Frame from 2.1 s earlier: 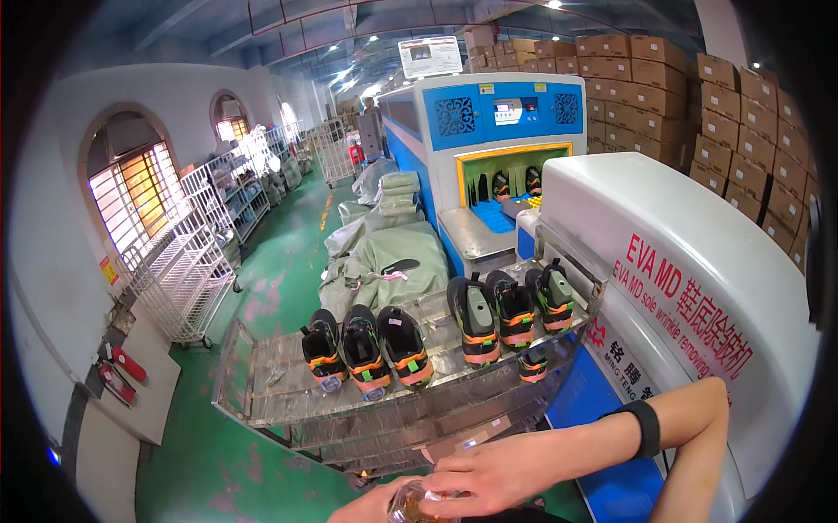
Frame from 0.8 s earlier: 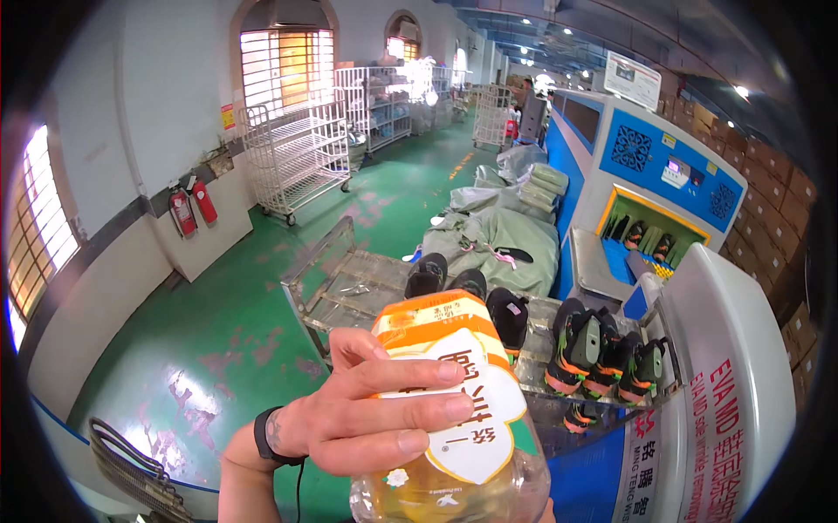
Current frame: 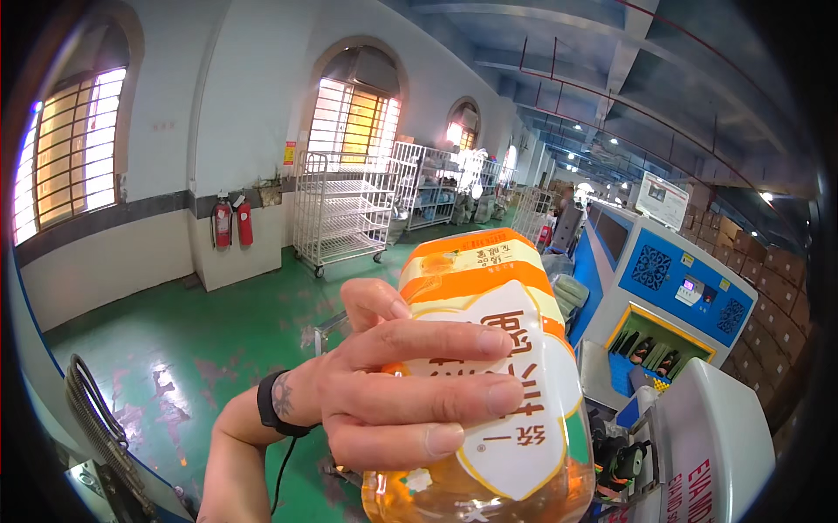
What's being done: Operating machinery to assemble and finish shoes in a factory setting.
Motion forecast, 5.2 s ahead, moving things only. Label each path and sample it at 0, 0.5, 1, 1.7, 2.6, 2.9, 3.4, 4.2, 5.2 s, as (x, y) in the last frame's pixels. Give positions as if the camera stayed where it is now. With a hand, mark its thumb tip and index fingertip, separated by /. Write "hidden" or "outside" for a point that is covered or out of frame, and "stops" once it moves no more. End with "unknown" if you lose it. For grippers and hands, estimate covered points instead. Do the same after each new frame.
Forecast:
plastic tea bottle with orange label: (482, 379) (485, 377) (504, 382) (523, 377) (554, 374) (562, 370) (562, 384) (556, 401) (563, 391)
left hand: (492, 415)/(434, 436) (488, 421)/(459, 459) (513, 438)/(484, 485) (521, 432)/(520, 472) (553, 408)/(554, 448) (560, 413)/(565, 449) (558, 416)/(566, 464) (547, 440)/(556, 487) (559, 422)/(560, 455)

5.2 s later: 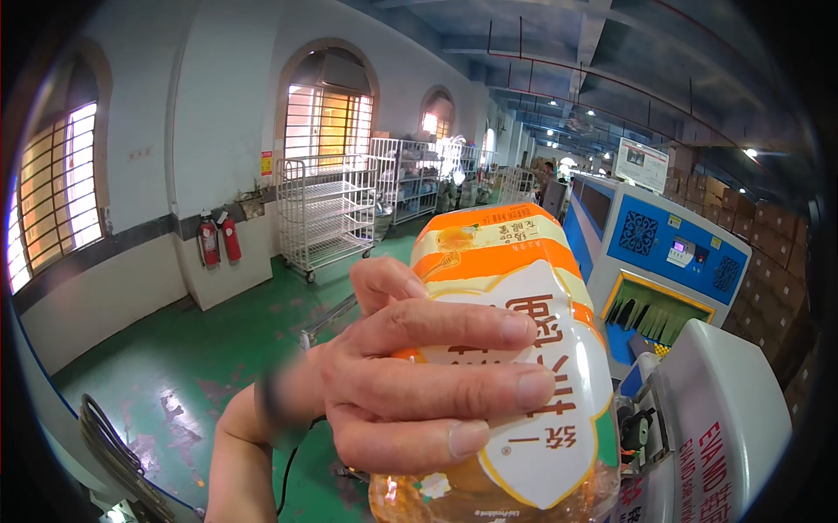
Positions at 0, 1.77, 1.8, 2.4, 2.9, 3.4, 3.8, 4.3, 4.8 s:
plastic tea bottle with orange label: (498, 366) outside outside outside outside outside outside outside outside
left hand: (508, 400)/(486, 437) outside/(412, 522) outside outside outside outside outside outside/(419, 522) outside/(421, 520)

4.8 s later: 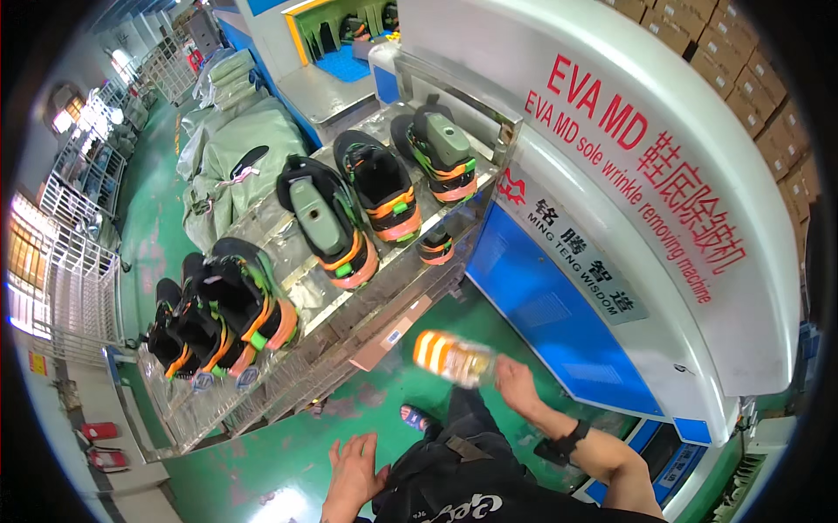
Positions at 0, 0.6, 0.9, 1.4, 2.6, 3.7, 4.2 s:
left hand: (392, 468)/(375, 436) (383, 464)/(385, 468) (401, 437)/(401, 439) (397, 394)/(392, 393) (683, 456)/(675, 450) (711, 499)/(710, 498) (680, 476)/(695, 466)
right hand: (498, 363)/(493, 367) (432, 275)/(443, 262) (450, 314)/(458, 311) (516, 400)/(516, 401) (561, 442)/(558, 441) outside (625, 514)/(614, 520)

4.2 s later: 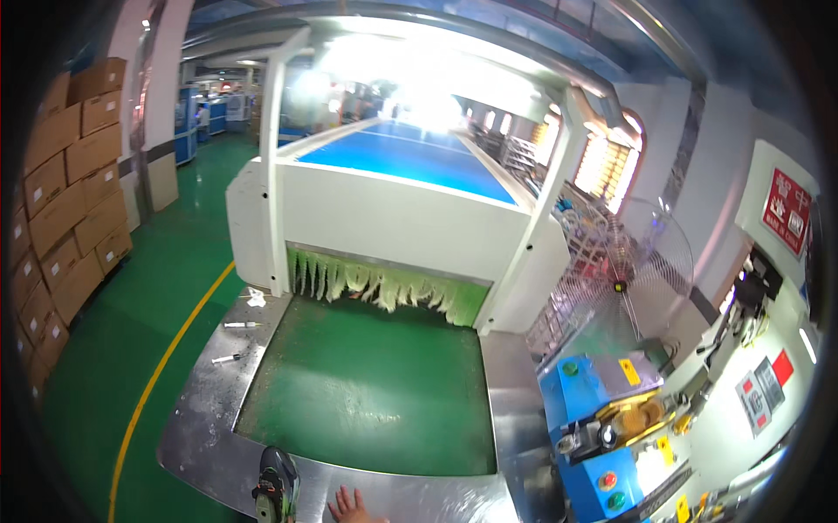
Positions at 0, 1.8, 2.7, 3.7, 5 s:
right hand: outside outside/(480, 495) outside outside outside

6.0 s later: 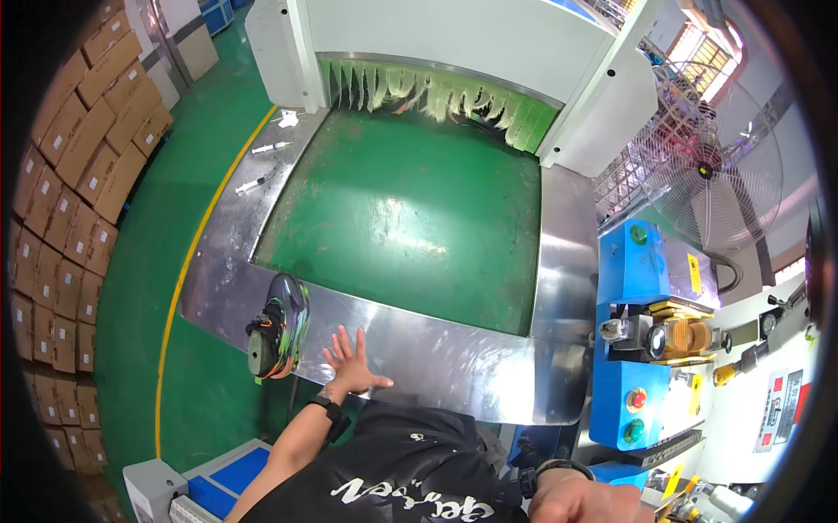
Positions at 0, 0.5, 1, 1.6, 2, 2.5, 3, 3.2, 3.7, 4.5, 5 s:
right hand: outside (506, 392)/(518, 393) (483, 388)/(513, 364) (480, 375)/(514, 358) stops

